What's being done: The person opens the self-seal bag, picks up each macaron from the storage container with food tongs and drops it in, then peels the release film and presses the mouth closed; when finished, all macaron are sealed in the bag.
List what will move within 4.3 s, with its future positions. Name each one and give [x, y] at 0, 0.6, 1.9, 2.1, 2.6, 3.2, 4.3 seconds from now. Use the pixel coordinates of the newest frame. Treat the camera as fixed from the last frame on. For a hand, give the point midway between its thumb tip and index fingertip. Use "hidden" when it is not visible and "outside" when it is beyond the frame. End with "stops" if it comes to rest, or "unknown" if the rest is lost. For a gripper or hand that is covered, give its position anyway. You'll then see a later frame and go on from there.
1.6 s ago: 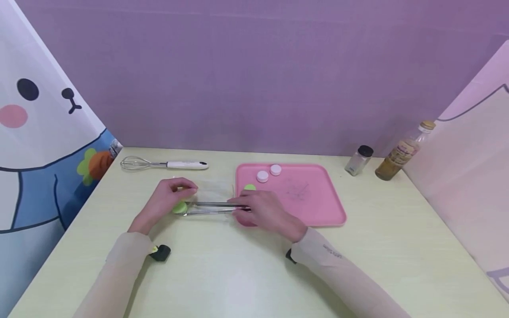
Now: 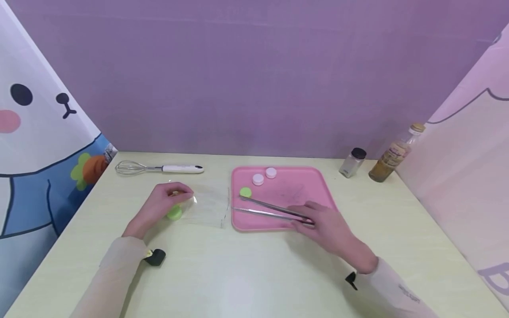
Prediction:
metal food tongs: [272, 210] [312, 201] [306, 188] [303, 186] [298, 185] [300, 185] [267, 205]
pink macaron: [271, 172] [271, 172] [271, 172] [271, 172] [270, 172] [272, 172] [230, 199]
right hand: [288, 218] [326, 210] [320, 198] [316, 197] [308, 193] [309, 191] [279, 210]

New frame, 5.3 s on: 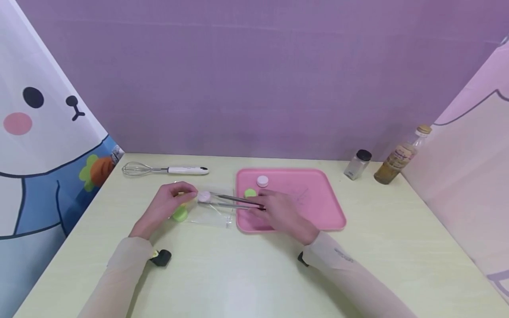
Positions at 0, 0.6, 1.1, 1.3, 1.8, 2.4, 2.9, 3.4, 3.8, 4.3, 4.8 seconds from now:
metal food tongs: [235, 202] [231, 200] [238, 200] [247, 204] [286, 205] [293, 209] [287, 204] [282, 202] [285, 203] [282, 206] [258, 213]
green macaron: [251, 193] [251, 193] [251, 193] [251, 193] [251, 193] [251, 193] [251, 193] [250, 193] [253, 194] [246, 197] [223, 207]
right hand: [245, 207] [242, 206] [251, 205] [262, 209] [301, 214] [307, 216] [299, 213] [294, 209] [297, 210] [295, 213] [271, 218]

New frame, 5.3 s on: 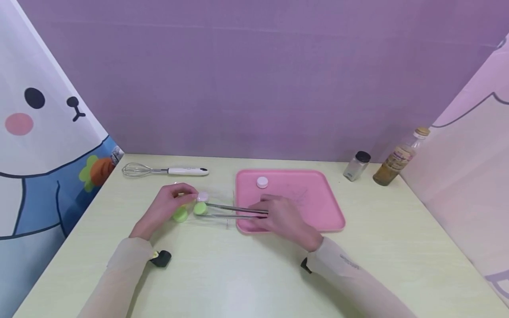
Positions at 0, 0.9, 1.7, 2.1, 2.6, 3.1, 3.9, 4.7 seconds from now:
metal food tongs: [235, 212] [256, 214] [305, 204] [301, 200] [291, 192] [292, 193] [274, 211] [245, 218]
pink macaron: [262, 182] [262, 182] [262, 182] [262, 182] [262, 181] [264, 181] [240, 202] [210, 214]
right hand: [246, 217] [268, 219] [318, 215] [314, 210] [301, 202] [302, 203] [287, 219] [258, 224]

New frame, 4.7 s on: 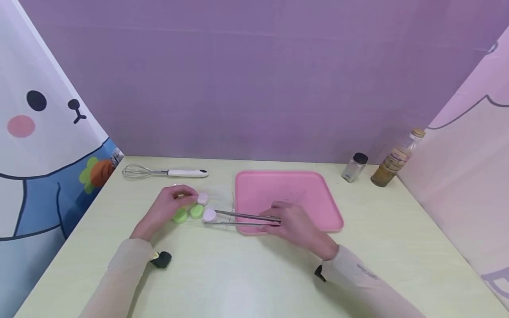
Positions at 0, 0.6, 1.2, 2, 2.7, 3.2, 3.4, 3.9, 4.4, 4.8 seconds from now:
metal food tongs: [244, 219] [241, 220] [252, 218] [353, 219] [384, 211] [381, 213] [381, 213] [381, 215] [396, 224] [396, 224]
left hand: [195, 197] [196, 197] [196, 197] [195, 197] [195, 197] [195, 197] [195, 197] [195, 199] [200, 202] [210, 192]
right hand: [257, 225] [254, 225] [265, 224] [364, 230] [395, 222] [395, 226] [395, 226] [395, 229] [361, 228] [290, 248]

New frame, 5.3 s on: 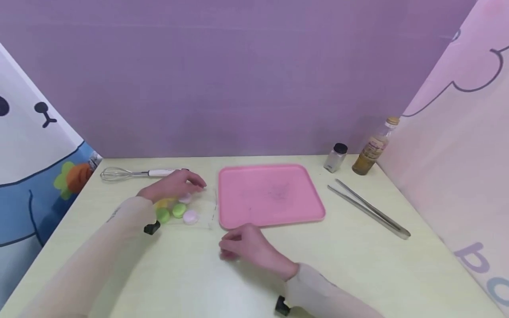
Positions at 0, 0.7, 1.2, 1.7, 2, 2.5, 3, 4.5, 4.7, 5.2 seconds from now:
clear self-seal bag: [188, 208] [188, 207] [189, 207] [186, 209] [195, 211] [233, 220] [259, 225] [259, 229] stops
pink macaron: [185, 199] [185, 199] [185, 199] [184, 202] [190, 205] [215, 224] [245, 235] [249, 248] stops
pink macaron: [190, 216] [190, 216] [190, 216] [194, 217] [205, 217] [247, 230] [276, 230] hidden hidden hidden
green macaron: [179, 209] [179, 209] [179, 209] [182, 215] [196, 218] [230, 229] [262, 236] [265, 246] stops
green macaron: [162, 216] [162, 216] [162, 216] [169, 225] [192, 232] [242, 240] [273, 242] hidden hidden hidden
left hand: [200, 188] [204, 192] [202, 192] [194, 188] [193, 185] [200, 200] [230, 215] [238, 218] stops
right hand: [216, 246] [194, 224] [193, 226] [198, 230] [215, 226] [263, 210] [287, 204] [237, 202] [236, 202] [236, 206]

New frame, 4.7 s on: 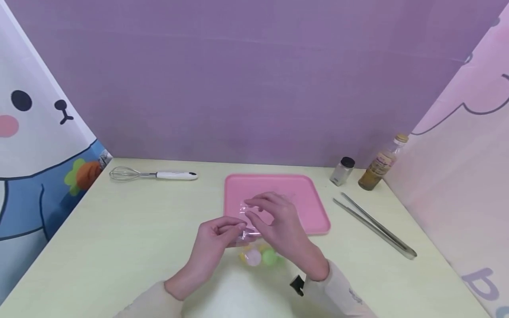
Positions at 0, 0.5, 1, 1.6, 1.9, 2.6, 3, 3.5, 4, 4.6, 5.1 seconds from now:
thin release film strip: hidden hidden hidden hidden hidden [254, 219] [254, 216] [260, 211] [280, 206] [312, 202] [345, 199]
right hand: [244, 210] [243, 213] [242, 216] [245, 216] [245, 216] [248, 209] [250, 209] [258, 201] [285, 187] [337, 169] [373, 164]

